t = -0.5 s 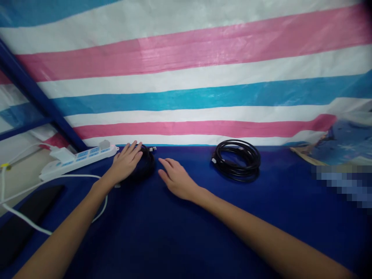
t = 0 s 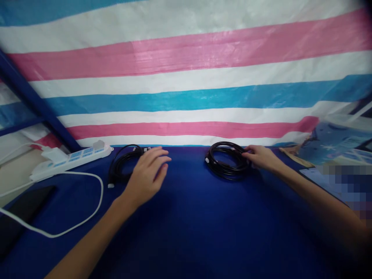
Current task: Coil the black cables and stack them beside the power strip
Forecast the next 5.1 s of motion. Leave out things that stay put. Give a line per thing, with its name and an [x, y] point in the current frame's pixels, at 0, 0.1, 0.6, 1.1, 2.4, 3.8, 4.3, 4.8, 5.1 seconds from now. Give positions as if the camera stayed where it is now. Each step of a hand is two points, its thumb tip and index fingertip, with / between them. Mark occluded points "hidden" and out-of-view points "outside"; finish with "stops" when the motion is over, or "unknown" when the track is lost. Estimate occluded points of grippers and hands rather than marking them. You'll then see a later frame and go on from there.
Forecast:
black cable: [228, 157] [234, 151] [225, 165] [211, 172] [199, 170] [205, 199] [199, 192] [205, 200] [201, 211]
left hand: [165, 166]/[171, 161] [176, 170]/[182, 167] [206, 156]/[213, 162] [194, 174]/[199, 168] [180, 166]/[183, 168] [201, 179]/[192, 209] [195, 205]/[176, 209] [197, 195]/[185, 203] [210, 215]/[188, 215]
right hand: [241, 144]/[244, 146] [245, 139]/[246, 140] [245, 162]/[239, 159] [212, 185]/[207, 191] [198, 182]/[192, 195] [199, 196]/[193, 207] [204, 197]/[209, 168] [216, 181]/[227, 211] [202, 201]/[212, 221]

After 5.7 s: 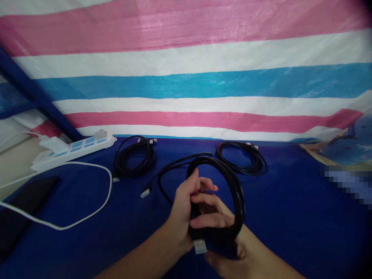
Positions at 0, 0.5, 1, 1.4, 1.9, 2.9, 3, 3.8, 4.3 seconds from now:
black cable: [214, 195] [220, 193] [224, 200] [233, 179] [232, 177] [222, 188] [225, 189] [240, 223] [234, 213]
right hand: [207, 252]/[193, 227] [221, 226]/[212, 221] [237, 193]/[238, 197] [251, 165]/[259, 185] [258, 172]/[255, 192] [233, 190]/[228, 189] [228, 191]/[224, 191] [239, 216]/[226, 212] [241, 193]/[233, 198]

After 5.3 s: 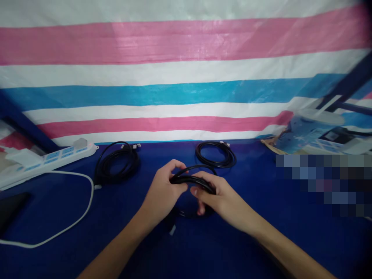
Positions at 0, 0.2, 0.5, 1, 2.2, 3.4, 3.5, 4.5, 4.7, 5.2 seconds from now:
black cable: [192, 190] [187, 180] [185, 221] [185, 193] [116, 158] [121, 155] stops
black cable: [215, 154] [215, 154] [215, 154] [215, 154] [215, 154] [221, 153] [221, 151] [197, 177] [203, 184] [198, 178]
left hand: [189, 183]/[185, 174] [184, 176]/[178, 169] [189, 209]/[194, 196] [179, 176]/[177, 175] [118, 150]/[115, 141] [173, 167]/[178, 160] [178, 173]/[180, 158] [187, 188]/[189, 207] [193, 199]/[195, 214] [198, 206]/[197, 194]
right hand: [191, 187]/[186, 187] [194, 180]/[190, 183] [199, 196]/[196, 169] [184, 175]/[184, 179] [121, 153]/[126, 145] [244, 143]/[240, 147] [235, 148]/[230, 151] [185, 214]/[172, 182] [187, 199]/[176, 179] [191, 186]/[199, 198]

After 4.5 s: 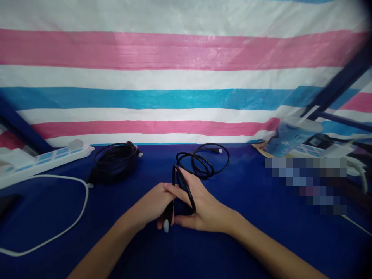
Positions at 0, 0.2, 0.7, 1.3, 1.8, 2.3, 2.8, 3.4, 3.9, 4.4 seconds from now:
black cable: [191, 178] [197, 185] [192, 179] [189, 175] [186, 190] [188, 190] [193, 195] [188, 197] [191, 189] [188, 209]
left hand: [181, 188]/[183, 206] [186, 198]/[188, 213] [191, 204]/[190, 193] [171, 171]/[169, 178] [173, 176]/[177, 177] [179, 179]/[181, 195] [174, 178]/[174, 188] [170, 186]/[177, 174] [180, 201]/[182, 190] [164, 199]/[184, 193]
right hand: [178, 213]/[167, 182] [181, 198]/[171, 179] [185, 186]/[192, 198] [179, 189]/[189, 208] [175, 224]/[182, 226] [177, 210]/[165, 203] [169, 226]/[165, 213] [168, 244]/[163, 222] [174, 208]/[178, 204] [173, 244]/[173, 233]

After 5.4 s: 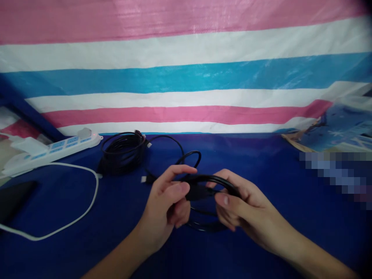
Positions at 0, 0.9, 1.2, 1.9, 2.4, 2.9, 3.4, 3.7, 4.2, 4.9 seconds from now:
black cable: [209, 198] [204, 201] [195, 191] [195, 196] [195, 208] [206, 209] [205, 223] [205, 222] [203, 212] [213, 219]
left hand: [188, 183]/[196, 178] [206, 206]/[202, 204] [187, 172]/[186, 173] [176, 166]/[183, 166] [188, 181]/[192, 182] [197, 189]/[181, 205] [210, 193]/[195, 222] [219, 208]/[204, 223] [194, 181]/[189, 204] [225, 224]/[217, 231]
right hand: [214, 195]/[209, 196] [209, 193]/[211, 208] [204, 201]/[206, 201] [182, 222]/[168, 203] [182, 255]/[184, 250] [207, 198]/[205, 203] [199, 212]/[193, 211] [205, 210]/[189, 189] [198, 211]/[188, 189] [211, 218]/[198, 203]

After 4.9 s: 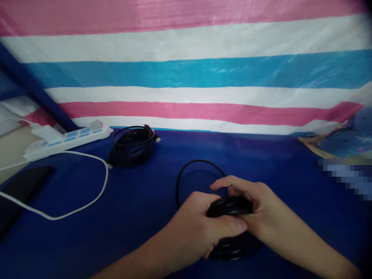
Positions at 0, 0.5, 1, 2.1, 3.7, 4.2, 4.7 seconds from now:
black cable: [226, 217] [212, 225] [192, 186] [210, 206] [208, 187] [219, 215] [227, 196]
left hand: [241, 222]/[231, 229] [226, 215]/[207, 211] [173, 158]/[170, 182] [211, 183]/[192, 197] [198, 170]/[181, 190] unknown
right hand: [223, 216]/[209, 199] [219, 210]/[227, 211] [221, 270]/[198, 209] [213, 180]/[243, 215] [210, 211]/[209, 202] [205, 197]/[208, 197] unknown

